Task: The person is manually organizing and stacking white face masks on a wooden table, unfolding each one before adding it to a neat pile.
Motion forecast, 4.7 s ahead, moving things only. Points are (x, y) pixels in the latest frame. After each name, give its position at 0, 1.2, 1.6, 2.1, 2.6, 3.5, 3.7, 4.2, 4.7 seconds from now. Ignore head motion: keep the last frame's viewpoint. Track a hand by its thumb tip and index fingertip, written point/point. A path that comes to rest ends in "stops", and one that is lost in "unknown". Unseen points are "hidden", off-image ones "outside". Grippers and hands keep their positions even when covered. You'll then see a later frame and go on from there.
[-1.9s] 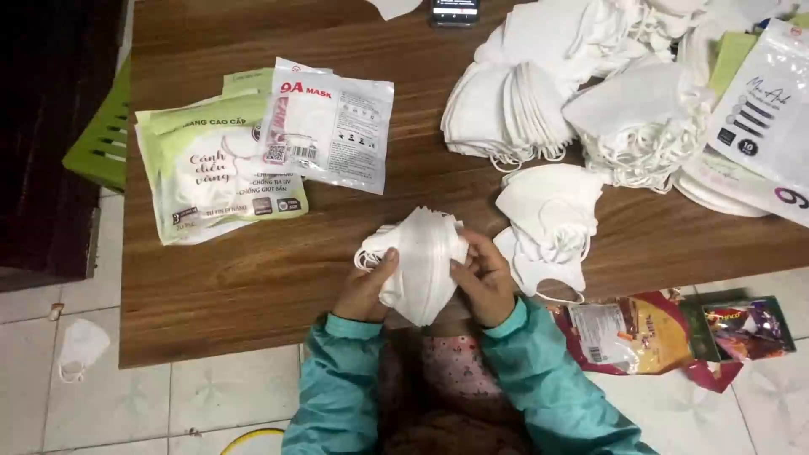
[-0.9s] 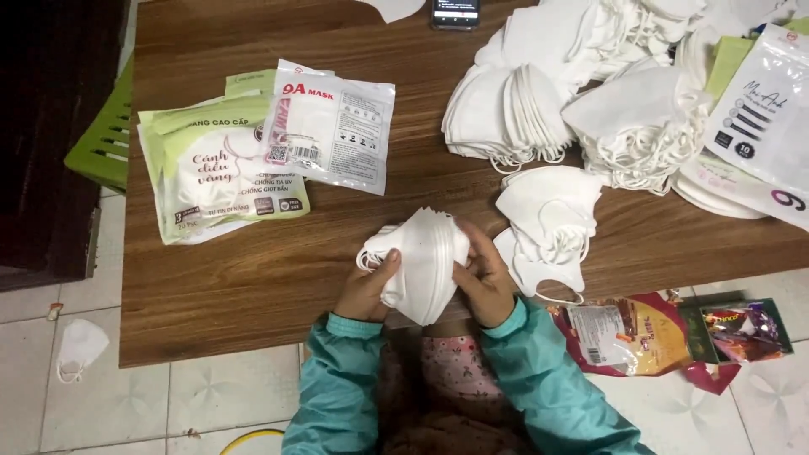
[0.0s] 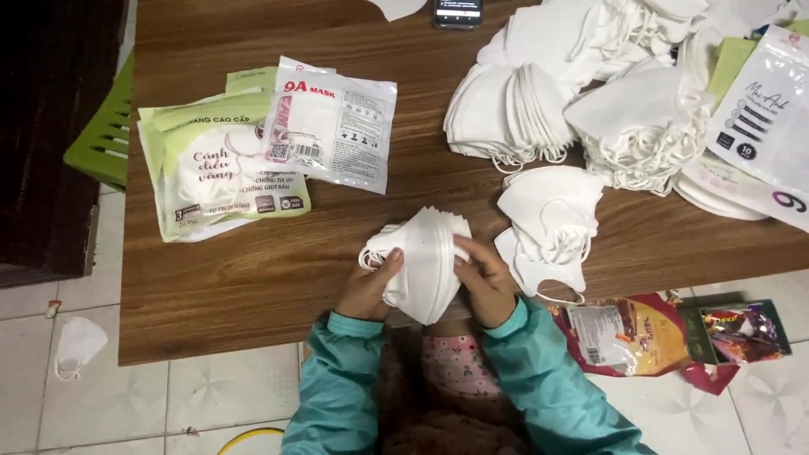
stack of white face masks: (420, 264) (422, 264) (422, 264) (423, 265) (421, 279) (373, 236) (354, 233) stops
white 9A mask pouch: (766, 120) (766, 120) (766, 120) (766, 120) (766, 120) (766, 120) outside (808, 93) outside
left hand: (396, 255)/(403, 241) (400, 256)/(407, 243) (399, 255)/(408, 243) (401, 256)/(408, 243) (389, 270)/(379, 229) (383, 270)/(368, 255) (370, 266)/(356, 252) stops
right hand: (460, 262)/(457, 239) (456, 261)/(462, 224) (455, 271)/(454, 241) (461, 260)/(458, 235) (447, 283)/(455, 246) (636, 213)/(638, 195) (773, 171)/(781, 152) (770, 169)/(774, 154) (769, 178)/(761, 162)

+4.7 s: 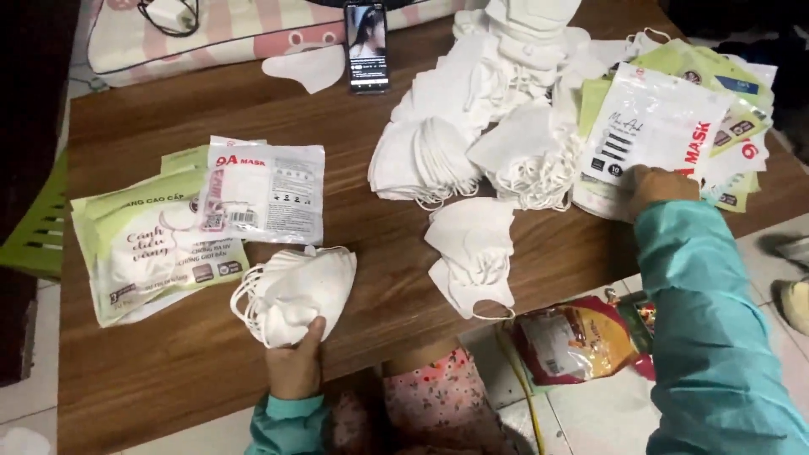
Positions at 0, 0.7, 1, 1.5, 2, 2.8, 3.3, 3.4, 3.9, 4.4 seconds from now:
stack of white face masks: (298, 293) (245, 306) (121, 374) (393, 254) (421, 266) (358, 342) (331, 344) (325, 346) (343, 346) hidden
white 9A mask pouch: (657, 126) (522, 159) (299, 293) (284, 298) (267, 337) (259, 359) (259, 359) (259, 359) (271, 369) (334, 365)
left hand: (318, 325)/(306, 312) (278, 328)/(264, 316) (182, 387)/(181, 382) (355, 346)/(328, 311) (288, 370)/(270, 346) (323, 348)/(313, 327) (325, 352)/(298, 337) (293, 351)/(287, 340) (338, 362)/(323, 329) (334, 380)/(337, 376)
right hand: (643, 195)/(635, 183) (523, 219)/(520, 163) (273, 367)/(269, 284) (409, 278)/(405, 267) (429, 278)/(433, 249) (385, 330)/(365, 331) (347, 343)/(340, 328) (343, 349)/(340, 328) (356, 346)/(343, 330) (362, 351)/(345, 327)

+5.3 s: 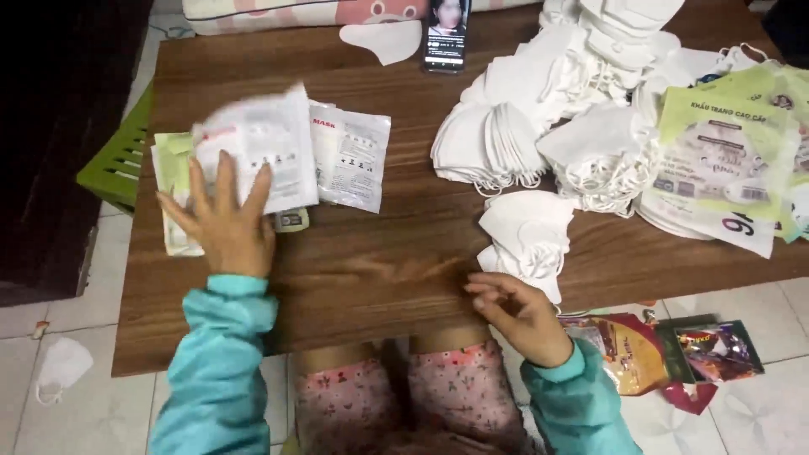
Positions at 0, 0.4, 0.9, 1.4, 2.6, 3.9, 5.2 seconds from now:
white 9A mask pouch: (257, 152) (259, 144) (267, 133) stops
small stack of white face masks: hidden hidden hidden (516, 225) (437, 292) (425, 299) (439, 298)
white face mask: hidden hidden hidden hidden (511, 220) (444, 295) hidden
left hand: (262, 209)/(269, 171) (296, 210)/(277, 168) (339, 211)/(318, 168) (435, 297)/(439, 284) (399, 276)/(406, 265) stops
right hand: (477, 303)/(470, 274) (513, 306)/(511, 278) (536, 233)/(538, 217) (484, 266)/(488, 251) (513, 228)/(529, 189) (449, 272)/(447, 261) (511, 234)/(523, 195)

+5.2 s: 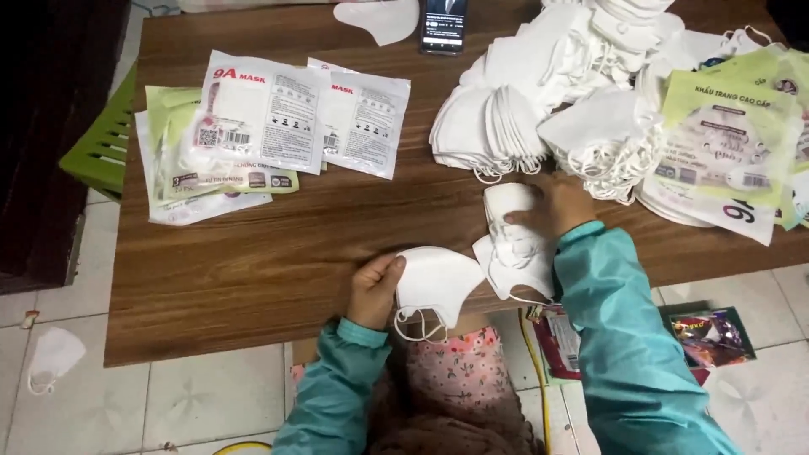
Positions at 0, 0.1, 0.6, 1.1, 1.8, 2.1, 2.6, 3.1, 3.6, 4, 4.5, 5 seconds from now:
white face mask: (511, 211) (510, 212) (510, 212) (511, 197) (438, 279) (432, 280) hidden hidden hidden hidden hidden hidden
white face mask: hidden hidden hidden hidden (520, 208) (520, 208) (500, 206) (502, 205) (502, 209) (501, 211) (517, 203) (507, 260)
right hand: (509, 220)/(522, 181) (508, 221)/(525, 190) (508, 220)/(526, 192) (499, 217)/(517, 189) (435, 259)/(436, 262) (428, 255)/(428, 259) (498, 205)/(509, 188) (499, 222)/(520, 175) (503, 221)/(514, 198) (506, 220)/(513, 200) (526, 194)/(531, 176) (513, 252)/(507, 247)

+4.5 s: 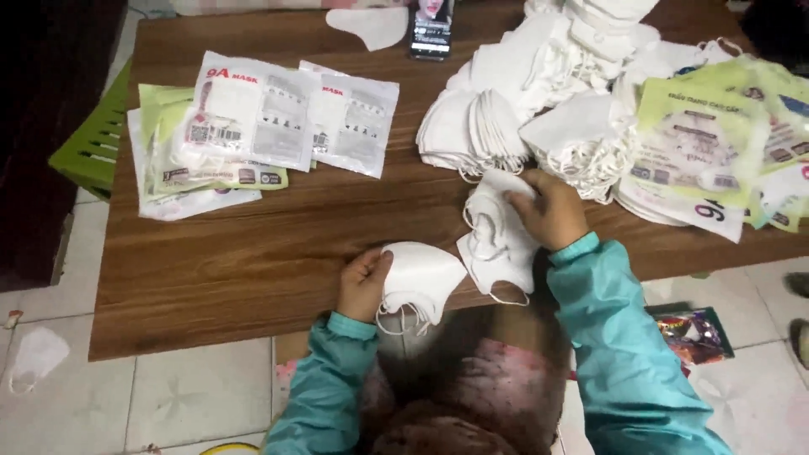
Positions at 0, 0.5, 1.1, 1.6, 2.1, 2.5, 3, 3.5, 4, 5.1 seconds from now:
small stack of white face masks: (420, 278) (416, 280) (397, 273) (405, 255) (419, 237) (403, 233) (395, 218) (395, 221) (392, 219) (374, 221)
white face mask: (501, 206) (489, 258) (473, 274) (432, 260) (424, 235) (407, 229) hidden hidden hidden hidden
white face mask: hidden (513, 213) (513, 213) (513, 213) (513, 213) (513, 213) (500, 215) (488, 220) (473, 227) (453, 226)
left hand: (388, 257)/(390, 253) (386, 257)/(391, 252) (385, 244)/(379, 238) (391, 217)/(391, 208) (416, 214)/(417, 201) (393, 218)/(391, 173) (386, 217)/(390, 202) (385, 211)/(391, 206) (383, 208)/(389, 205) (363, 214)/(369, 208)
right hand: (510, 198)/(515, 181) (495, 251)/(489, 246) (470, 258)/(467, 255) (429, 239)/(428, 237) (425, 226)/(431, 221) (409, 232)/(409, 214) (494, 253)/(491, 226) (491, 207)/(498, 187) (481, 214)/(479, 195) (460, 208)/(456, 193)

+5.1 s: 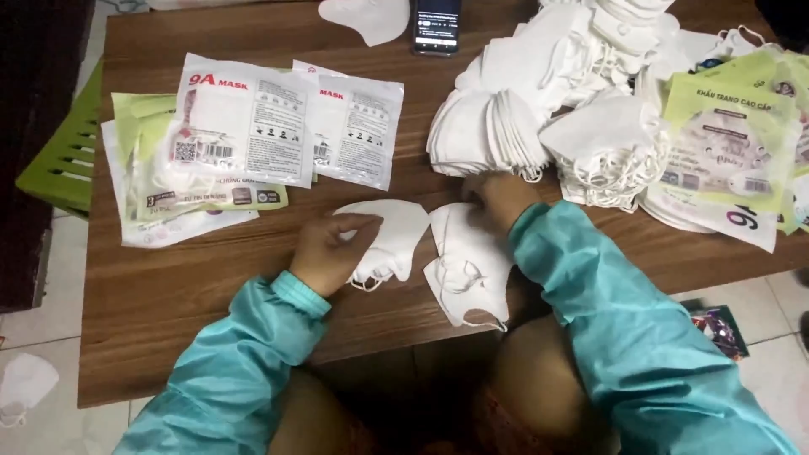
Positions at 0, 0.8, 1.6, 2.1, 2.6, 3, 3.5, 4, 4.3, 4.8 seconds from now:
small stack of white face masks: (386, 236) (383, 239) (392, 243) (386, 241) (377, 228) stops
white face mask: (470, 236) (467, 237) (408, 237) (392, 235) hidden hidden hidden hidden hidden hidden
white face mask: hidden hidden (475, 262) (465, 240) (456, 205) (459, 240) (459, 243) (457, 230) stops
left hand: (374, 229)/(379, 222) (373, 231)/(379, 226) (389, 226)/(385, 226) (371, 220)/(371, 220) (350, 210)/(357, 213) (345, 208)/(353, 213) (350, 212)/(358, 215) stops
right hand: (476, 214)/(470, 198) (478, 224)/(473, 209) (438, 211)/(433, 208) (461, 226)/(463, 206) (469, 185)/(466, 169) (459, 223)/(460, 198) (460, 232)/(466, 210) (469, 209)/(466, 190) (467, 211)/(466, 202) (463, 222)/(465, 199)

